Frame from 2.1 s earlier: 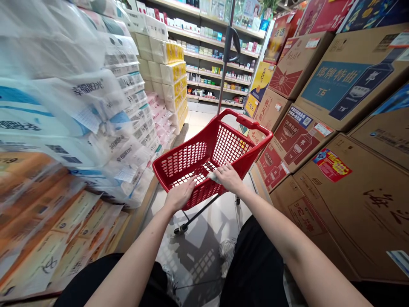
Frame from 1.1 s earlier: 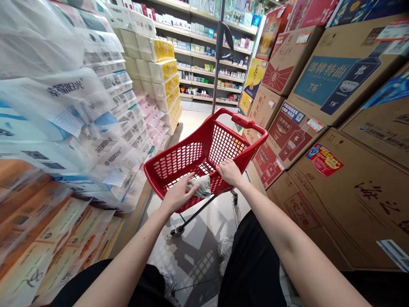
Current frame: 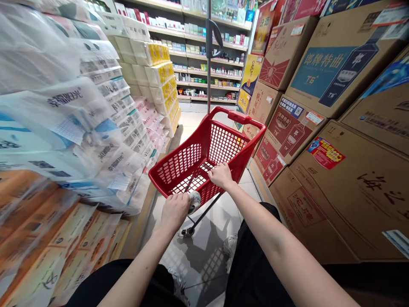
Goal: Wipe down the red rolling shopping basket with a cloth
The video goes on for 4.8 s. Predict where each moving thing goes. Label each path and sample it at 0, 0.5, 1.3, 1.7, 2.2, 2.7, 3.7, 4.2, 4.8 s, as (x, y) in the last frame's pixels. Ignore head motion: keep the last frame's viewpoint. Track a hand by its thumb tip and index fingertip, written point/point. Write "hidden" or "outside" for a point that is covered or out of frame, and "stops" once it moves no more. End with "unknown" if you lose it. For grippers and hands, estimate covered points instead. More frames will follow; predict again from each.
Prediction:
red rolling shopping basket: (206, 161) (209, 161) (213, 164) (212, 165) (212, 162) (207, 164) (214, 163) (217, 161) (217, 161)
pale grey-white cloth: (193, 200) (193, 206) (181, 203) (193, 206) (200, 200) (201, 203) (220, 200) (199, 196) (210, 198)
left hand: (191, 200)/(187, 202) (186, 205)/(192, 202) (179, 201)/(185, 198) (187, 201)/(189, 202) (194, 199)/(199, 195) (195, 201)/(198, 198) (214, 199)/(217, 197) (192, 195)/(200, 190) (208, 198)/(208, 198)
right hand: (210, 171)/(212, 176) (215, 173)/(219, 180) (222, 173)/(225, 180) (224, 171)/(225, 175) (238, 179)/(236, 163) (233, 178)/(231, 165) (236, 180)/(241, 165) (238, 178)/(243, 163) (242, 178)/(246, 163)

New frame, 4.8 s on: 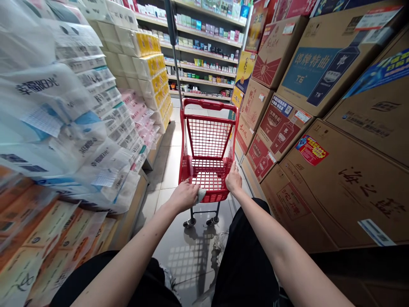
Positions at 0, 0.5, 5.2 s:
pale grey-white cloth: (199, 194) (199, 198) (208, 195)
left hand: (197, 194)/(197, 194) (192, 194)/(195, 173) unknown
right hand: (232, 174)/(236, 160) (201, 196)/(199, 188) (214, 195)/(216, 192)

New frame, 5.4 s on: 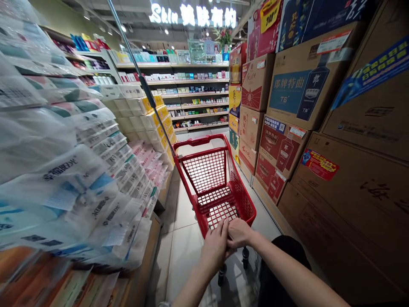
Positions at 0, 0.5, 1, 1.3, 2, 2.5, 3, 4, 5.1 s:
red rolling shopping basket: (214, 192) (209, 193) (213, 192) (211, 189) (208, 189) (200, 189) (196, 191) (202, 194) (197, 203)
pale grey-white cloth: (228, 249) (215, 243) (228, 238) (209, 238) (208, 226) (226, 221) (203, 213) (208, 216) (206, 225)
left hand: (229, 244)/(228, 220) (211, 242)/(216, 237) (222, 237)/(223, 238) (204, 236)/(211, 234) (203, 225)/(209, 222) (225, 218)/(222, 214) (201, 211)/(203, 209) (207, 211)/(202, 211) (204, 222)/(201, 223)
right hand: (225, 239)/(227, 234) (232, 213)/(230, 211) (251, 197)/(249, 192) (247, 199)/(245, 194) (245, 193)/(243, 190) (253, 191)/(254, 181) (258, 200)/(260, 185) (261, 195)/(263, 181) (262, 192)/(261, 178)

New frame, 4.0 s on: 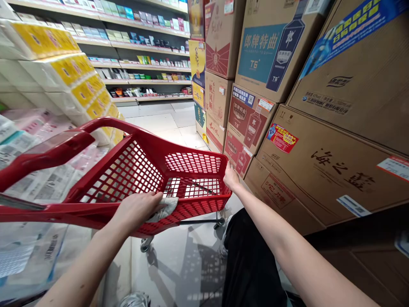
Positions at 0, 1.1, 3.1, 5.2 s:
red rolling shopping basket: (157, 183) (149, 195) (140, 189) (131, 192)
pale grey-white cloth: (165, 208) (162, 221) (186, 197) (186, 194)
left hand: (162, 203)/(156, 204) (159, 218)/(155, 219) (142, 198)/(130, 210) (141, 200)/(137, 210)
right hand: (228, 175)/(230, 160) (229, 172)/(228, 158) (187, 197)/(187, 190) (186, 193)/(187, 188)

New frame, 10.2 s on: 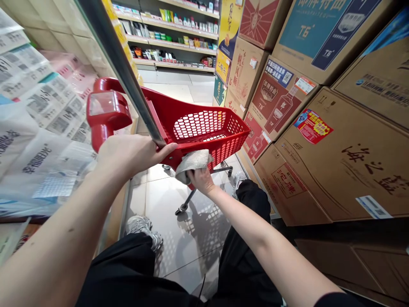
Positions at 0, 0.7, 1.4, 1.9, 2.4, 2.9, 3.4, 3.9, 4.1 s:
red rolling shopping basket: (185, 136) (184, 136) (179, 135) (175, 137) (175, 136) (179, 137) (179, 136) (177, 132) (174, 132)
pale grey-white cloth: (192, 164) (191, 157) (188, 147) (200, 147) (172, 159) (174, 160) (173, 153) (186, 147) (188, 145)
left hand: (176, 148)/(147, 155) (178, 147)/(156, 151) (173, 140)/(156, 147) (173, 138)/(154, 150) (165, 140)/(148, 150) (170, 142)/(154, 149) (170, 137)/(154, 132) (159, 132)/(152, 148) (161, 133)/(154, 147)

